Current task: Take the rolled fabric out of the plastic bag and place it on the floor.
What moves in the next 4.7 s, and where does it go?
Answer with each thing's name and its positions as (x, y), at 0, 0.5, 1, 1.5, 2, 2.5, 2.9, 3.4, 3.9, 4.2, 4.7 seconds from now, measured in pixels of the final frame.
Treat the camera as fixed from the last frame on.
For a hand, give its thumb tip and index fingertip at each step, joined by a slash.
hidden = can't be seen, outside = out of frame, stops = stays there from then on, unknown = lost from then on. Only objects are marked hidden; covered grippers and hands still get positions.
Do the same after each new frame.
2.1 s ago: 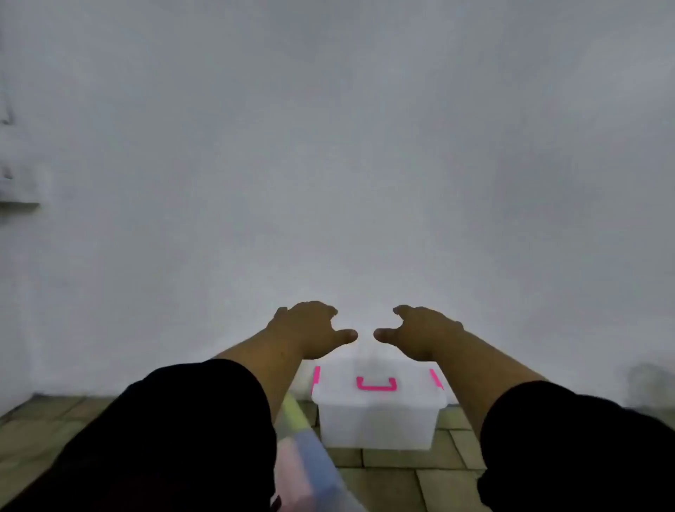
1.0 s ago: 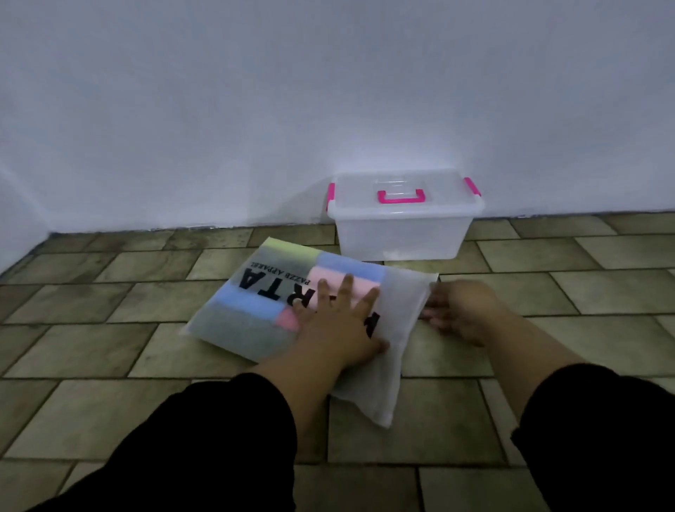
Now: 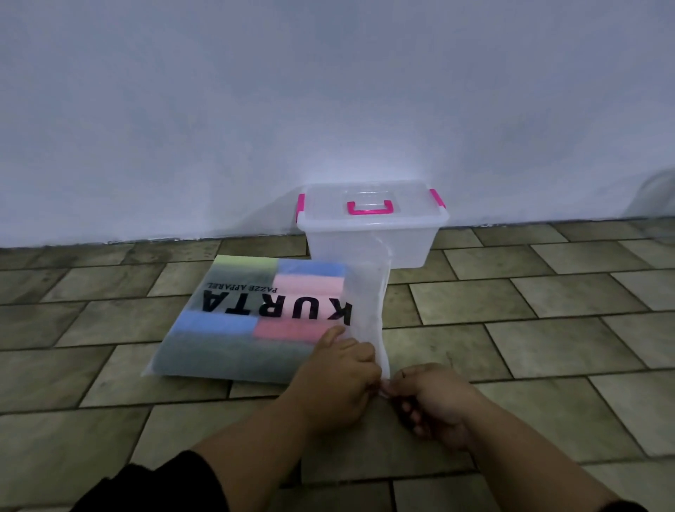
translucent KURTA plastic bag: (276, 317) (277, 317) (276, 310) (280, 314) (267, 319) (260, 313) (264, 317) (263, 320) (260, 320) (263, 321) (266, 323)
pink fabric roll: (304, 306) (304, 306) (304, 306) (304, 306) (325, 300) (332, 298) (409, 289) (364, 269) (393, 265) stops
pink fabric roll: (309, 285) (309, 285) (309, 285) (309, 285) (309, 285) (309, 285) (309, 285) (309, 285) (319, 287) (398, 266) (367, 273)
left hand: (379, 384)/(371, 392) (370, 384)/(371, 375) (378, 304)/(381, 270) (278, 281)/(304, 267) (325, 313)/(316, 282) (323, 311)/(313, 277) (331, 307)/(313, 281) (327, 314)/(314, 278) (324, 313)/(308, 277) (323, 314)/(310, 280) (321, 319)/(311, 281)
right hand: (380, 388)/(393, 398) (385, 265)/(387, 265) (415, 284)/(409, 296) (367, 358)/(357, 355) (329, 306)/(334, 309) (330, 323)/(332, 306) (443, 288)/(445, 283) (374, 286)/(379, 265) (326, 316)/(334, 287) (420, 277)/(427, 264) (400, 298)/(419, 284)

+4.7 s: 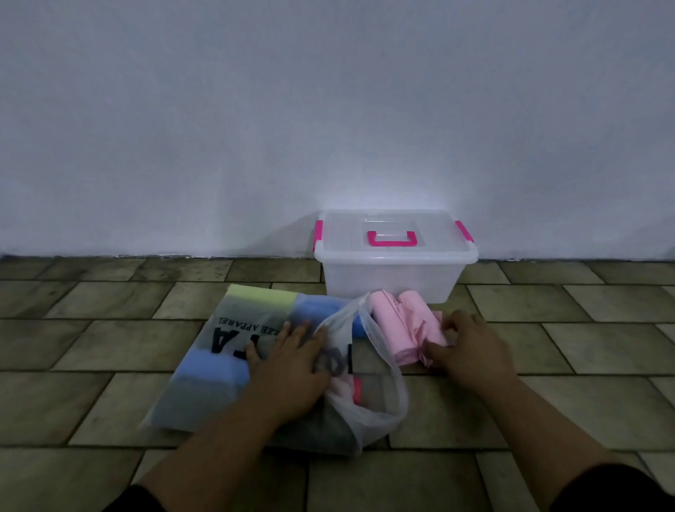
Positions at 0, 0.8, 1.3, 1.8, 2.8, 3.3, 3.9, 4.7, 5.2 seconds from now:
translucent KURTA plastic bag: (274, 367) (275, 369) (275, 367) (283, 374) (261, 378) (268, 374) (269, 379) (254, 392) (260, 389)
red fabric roll: (351, 390) (383, 388) (441, 320) (439, 331) stops
blue fabric roll: (327, 315) (327, 315) (327, 315) (347, 321) (346, 351) (489, 307) (464, 327) stops
dark green fabric roll: (311, 430) (311, 430) (311, 430) (311, 430) (311, 430) (311, 430) (311, 430) (318, 493) (325, 460)
left hand: (334, 362)/(325, 316) (329, 384)/(317, 327) (329, 383)/(318, 328) (341, 330)/(335, 279) (332, 326)/(316, 295) (335, 332)/(321, 301) (324, 392)/(333, 329) (312, 440)/(319, 364) (316, 462)/(321, 364)
right hand: (421, 343)/(442, 327) (407, 396)/(393, 372) (445, 346)/(453, 327) (355, 367)/(345, 351) (347, 378)/(354, 337) (497, 325)/(506, 305) (415, 342)/(427, 319) (316, 486)/(312, 436) (322, 464)/(324, 430)

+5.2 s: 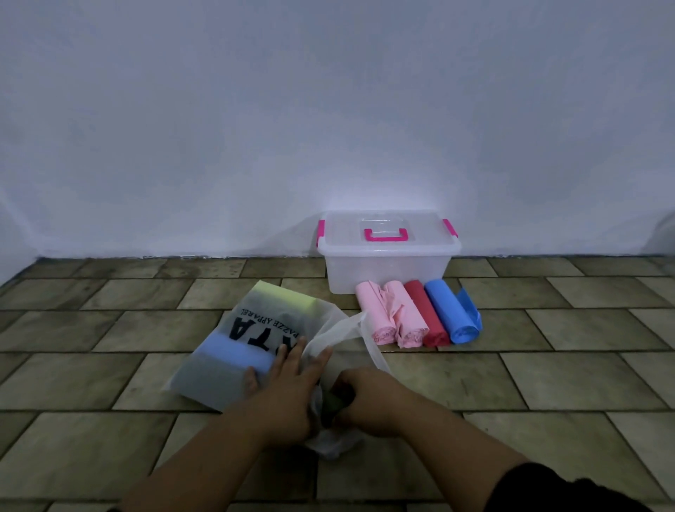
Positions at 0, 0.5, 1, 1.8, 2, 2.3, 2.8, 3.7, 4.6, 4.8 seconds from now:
translucent KURTA plastic bag: (276, 359) (274, 355) (280, 358) (294, 366) (298, 359) (306, 340) (291, 367) (262, 364) (268, 365) (280, 364)
dark green fabric roll: (334, 401) (352, 375) (455, 370) stops
dark green fabric roll: hidden hidden hidden hidden hidden hidden hidden (310, 354) (407, 294) (413, 302)
light blue fabric roll: (236, 353) (236, 353) (236, 353) (259, 366) (265, 356) (264, 337) (261, 373) (222, 353) stops
lime yellow fabric roll: (285, 296) (285, 296) (285, 296) (284, 297) (293, 284) (305, 261) (279, 305) (275, 299) stops
dark green fabric roll: (212, 382) (212, 382) (212, 382) (243, 398) (247, 388) (244, 365) (242, 394) (197, 376) stops
left hand: (325, 420)/(328, 338) (330, 400)/(319, 325) (334, 408)/(327, 336) (239, 309)/(234, 316) (249, 277)/(249, 288) (261, 231)/(257, 247) (224, 286)/(202, 279) (295, 340)/(292, 306) (310, 337)/(290, 305) (228, 293)/(205, 290)
right hand: (331, 418)/(331, 394) (364, 381)/(357, 355) (449, 409)/(478, 394) (350, 402)/(372, 350) (351, 404)/(371, 348) (356, 405)/(378, 352) (358, 406)/(379, 354) (302, 361)/(302, 333) (379, 329)/(398, 301) (344, 397)/(360, 344)

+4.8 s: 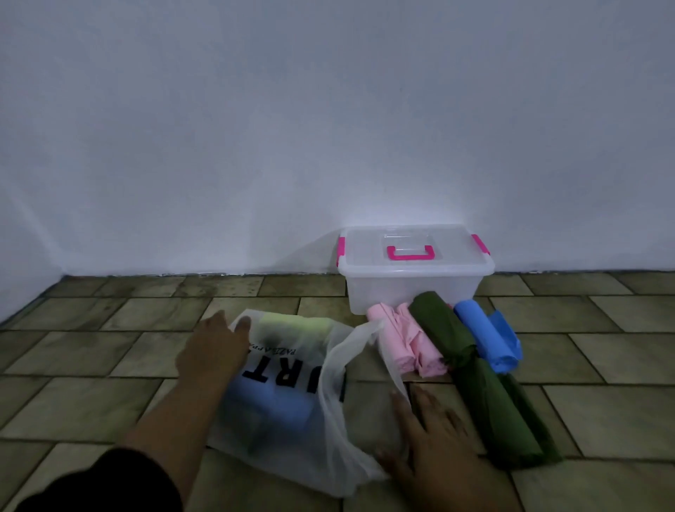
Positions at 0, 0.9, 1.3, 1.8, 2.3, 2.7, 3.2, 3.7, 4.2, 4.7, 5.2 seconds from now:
translucent KURTA plastic bag: (301, 396) (288, 396) (279, 401) (262, 405) (273, 401) (265, 404) (273, 407) (273, 409) (248, 408) (223, 411) (234, 407)
loose dark green fabric roll: hidden (384, 392) (382, 395) (365, 380) (454, 325) stops
light blue fabric roll: (269, 406) (330, 422) (338, 422) (347, 423) (347, 423) (347, 423) (450, 346) (422, 402) (432, 419) stops
lime yellow fabric roll: (295, 323) (362, 360) (352, 357) (339, 354) (339, 354) (339, 354) (339, 354) (339, 354) (320, 356) (354, 338) (356, 340)
dark green fabric roll: (245, 433) (251, 418) (234, 433) stops
left hand: (245, 317)/(222, 313) (206, 317)/(209, 310) (401, 406)/(393, 340) (334, 384)/(328, 340) (333, 379)/(324, 338) (330, 390)/(324, 343) (329, 395)/(323, 345) (332, 403)/(321, 349) (322, 404)/(310, 352) (289, 406)/(274, 356) (204, 392)/(159, 349)
right hand: (372, 441)/(386, 376) (391, 451)/(408, 383) (388, 456)/(407, 383) (367, 395)/(363, 363) (491, 337)/(498, 323) (363, 408)/(363, 374) (471, 370)/(479, 339) (400, 441)/(419, 409) (336, 379)/(338, 352) (365, 364)/(375, 339) (331, 422)/(318, 395)

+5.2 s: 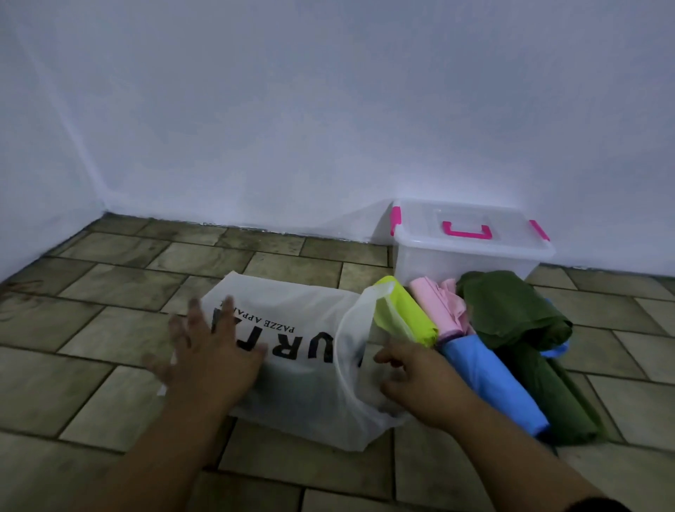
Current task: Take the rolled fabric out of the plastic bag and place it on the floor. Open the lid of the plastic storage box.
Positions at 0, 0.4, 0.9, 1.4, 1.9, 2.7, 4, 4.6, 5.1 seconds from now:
translucent KURTA plastic bag: (295, 354) (331, 342) (315, 326) (269, 325) (300, 277) (279, 283) stops
dark green fabric roll: (276, 389) (326, 386) (393, 390) (423, 358) (400, 355) (389, 346) stops
clear box lid with pink handle: (468, 229) (468, 229) (468, 229) (468, 229) (468, 229) (468, 229) (468, 229) (456, 223) (508, 150)
left hand: (264, 336)/(222, 291) (262, 282)/(266, 240) (336, 315)/(305, 259) (327, 361)/(302, 332) (359, 239)/(361, 265) (411, 314)/(374, 269) (406, 206)/(398, 219) (373, 210)/(379, 213) (418, 229)/(380, 214)
right hand: (386, 380)/(371, 354) (394, 406)/(403, 365) (397, 412)/(405, 372) (441, 388)/(446, 355) (401, 386)/(413, 350) (475, 313)/(492, 300) (520, 219)/(523, 237) (513, 213)/(516, 211) (563, 185)/(566, 177)

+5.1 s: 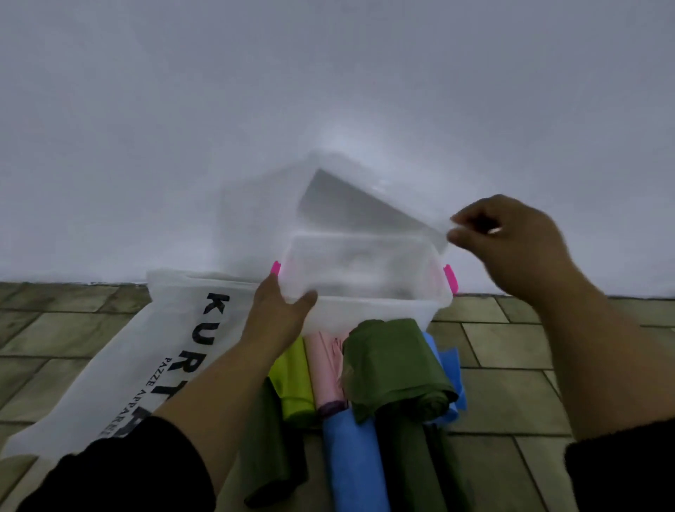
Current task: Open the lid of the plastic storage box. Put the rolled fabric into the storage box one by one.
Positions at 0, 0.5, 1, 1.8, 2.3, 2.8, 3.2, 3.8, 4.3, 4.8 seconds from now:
dark green fabric roll: (413, 464) (413, 464) (413, 464) (424, 486) outside outside outside (449, 510) (435, 467) (410, 457)
light blue fabric roll: (354, 461) (354, 461) (354, 461) (345, 438) (337, 469) stops
clear box lid with pink handle: (380, 195) (515, 361) (507, 359) (509, 367) stops
left hand: (313, 282)/(277, 264) (315, 293)/(278, 268) (315, 293)/(277, 267) outside outside/(453, 481) (465, 474)/(446, 471) (465, 479)/(448, 474) outside/(447, 511) (468, 504)/(417, 462) (433, 438)/(420, 418)
right hand: (449, 230)/(451, 221) (472, 363)/(481, 365) (489, 400)/(479, 381) outside/(441, 479) outside outside outside outside/(449, 501) outside (431, 511)/(447, 506)

